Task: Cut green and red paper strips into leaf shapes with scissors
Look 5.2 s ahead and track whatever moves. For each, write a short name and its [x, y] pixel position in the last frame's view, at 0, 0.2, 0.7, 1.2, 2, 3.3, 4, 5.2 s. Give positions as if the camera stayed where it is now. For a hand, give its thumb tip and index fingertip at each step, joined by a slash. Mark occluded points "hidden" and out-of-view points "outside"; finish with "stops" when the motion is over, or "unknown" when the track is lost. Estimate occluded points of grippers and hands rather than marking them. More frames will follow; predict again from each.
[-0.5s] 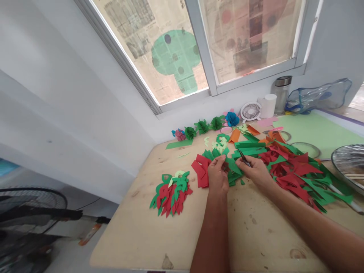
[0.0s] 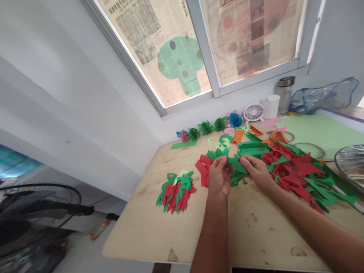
small dark scissors: [242, 159] [245, 158] [250, 156] [240, 166] [248, 158] [239, 166] stops
green paper strip: [234, 164] [234, 165] [239, 155] [231, 150] [224, 154] [233, 168] stops
left hand: [227, 157]/[224, 160] [227, 156]/[223, 160] [240, 162]/[235, 166] [227, 157]/[223, 158] [220, 158]/[216, 159] [233, 161]/[232, 163] stops
right hand: [239, 159]/[240, 166] [237, 162]/[239, 166] [240, 158]/[243, 161] [237, 158]/[236, 171] [245, 150]/[245, 160] [235, 160]/[239, 173] [234, 160]/[240, 173] [234, 160]/[242, 174]

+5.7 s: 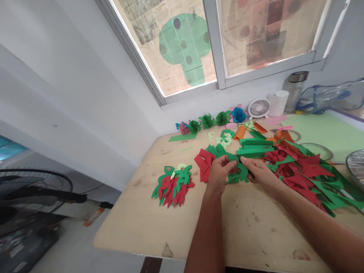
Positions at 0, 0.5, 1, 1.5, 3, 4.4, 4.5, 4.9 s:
small dark scissors: [243, 163] [243, 163] [242, 165] [244, 164] [249, 156] [242, 165] stops
green paper strip: [238, 168] [237, 169] [237, 171] [237, 171] [234, 159] [236, 168] stops
left hand: [239, 160]/[238, 163] [238, 160]/[237, 162] [239, 163]/[237, 165] [238, 162]/[236, 165] [235, 156]/[231, 155] [237, 159]/[235, 161] stops
right hand: [239, 157]/[247, 172] [240, 157]/[247, 172] [239, 158]/[248, 173] [241, 156]/[244, 169] [240, 160]/[245, 165] [239, 158]/[250, 173] stops

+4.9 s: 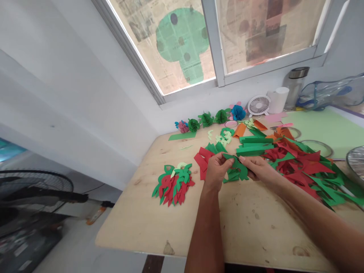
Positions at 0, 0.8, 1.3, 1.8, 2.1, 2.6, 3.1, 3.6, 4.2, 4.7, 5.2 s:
small dark scissors: [242, 163] [254, 150] [247, 157] [242, 163] stops
green paper strip: [236, 167] [238, 153] [230, 146] [238, 148] stops
left hand: [238, 159]/[235, 159] [229, 156]/[227, 156] [224, 152]/[221, 154] [232, 153]/[228, 156] [233, 153]/[229, 156] [234, 154]/[229, 157] [233, 154]/[229, 157] [233, 154]/[229, 157] [234, 154]/[230, 158] stops
right hand: [239, 157]/[250, 172] [243, 154]/[249, 157] [245, 151]/[243, 162] [239, 156]/[241, 170] stops

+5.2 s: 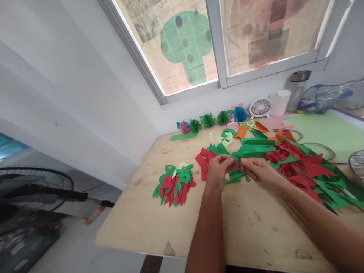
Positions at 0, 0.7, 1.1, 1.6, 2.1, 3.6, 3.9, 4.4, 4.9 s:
small dark scissors: [243, 164] [245, 157] [257, 153] [254, 154] [245, 164] stops
green paper strip: [241, 150] [239, 148] [245, 151] [242, 150] [232, 146] stops
left hand: [235, 158]/[231, 160] [234, 155]/[232, 158] [244, 159]/[241, 162] [243, 161]/[240, 163] [235, 155]/[231, 157] stops
right hand: [241, 159]/[243, 173] [241, 157]/[245, 166] [245, 155]/[250, 160] [244, 156]/[248, 160] [242, 157]/[242, 170] [240, 158]/[243, 172] [240, 158]/[243, 172] [240, 158]/[248, 173] [239, 158]/[247, 172]

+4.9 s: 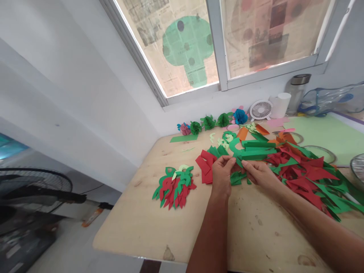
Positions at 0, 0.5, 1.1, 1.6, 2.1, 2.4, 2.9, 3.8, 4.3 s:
small dark scissors: [244, 166] [244, 166] [248, 161] [252, 160] [257, 156] [268, 153] [262, 156] [246, 164] [228, 171]
green paper strip: [234, 147] [233, 147] [231, 148] [239, 153] [229, 148] [249, 156] [250, 160] hidden hidden
red paper strip: [206, 167] [206, 167] [206, 167] [206, 167] [206, 167] [206, 167] [206, 167] [206, 167] [217, 175]
left hand: [237, 157]/[234, 161] [237, 158]/[234, 162] [234, 158]/[231, 161] [242, 159]/[239, 165] [232, 156]/[230, 161] [247, 164]/[244, 167] [229, 173]/[228, 171] [201, 170]/[203, 168] [226, 196]/[230, 188]
right hand: [240, 161]/[249, 175] [241, 161]/[245, 175] [244, 158]/[246, 168] [242, 164]/[246, 165] [247, 159]/[250, 162] [257, 152]/[256, 147] [253, 159]/[250, 157] [236, 167]/[237, 168] [219, 175]/[228, 179]

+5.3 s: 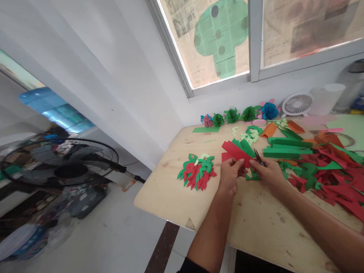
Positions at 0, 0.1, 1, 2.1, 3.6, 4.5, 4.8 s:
small dark scissors: [258, 158] [259, 157] [253, 169] [256, 170] [254, 167] stops
left hand: [245, 158]/[242, 164] [244, 155]/[240, 161] [239, 152]/[238, 155] [245, 153]/[244, 160] [245, 153]/[244, 160] [247, 153]/[246, 162] [247, 154]/[247, 163]

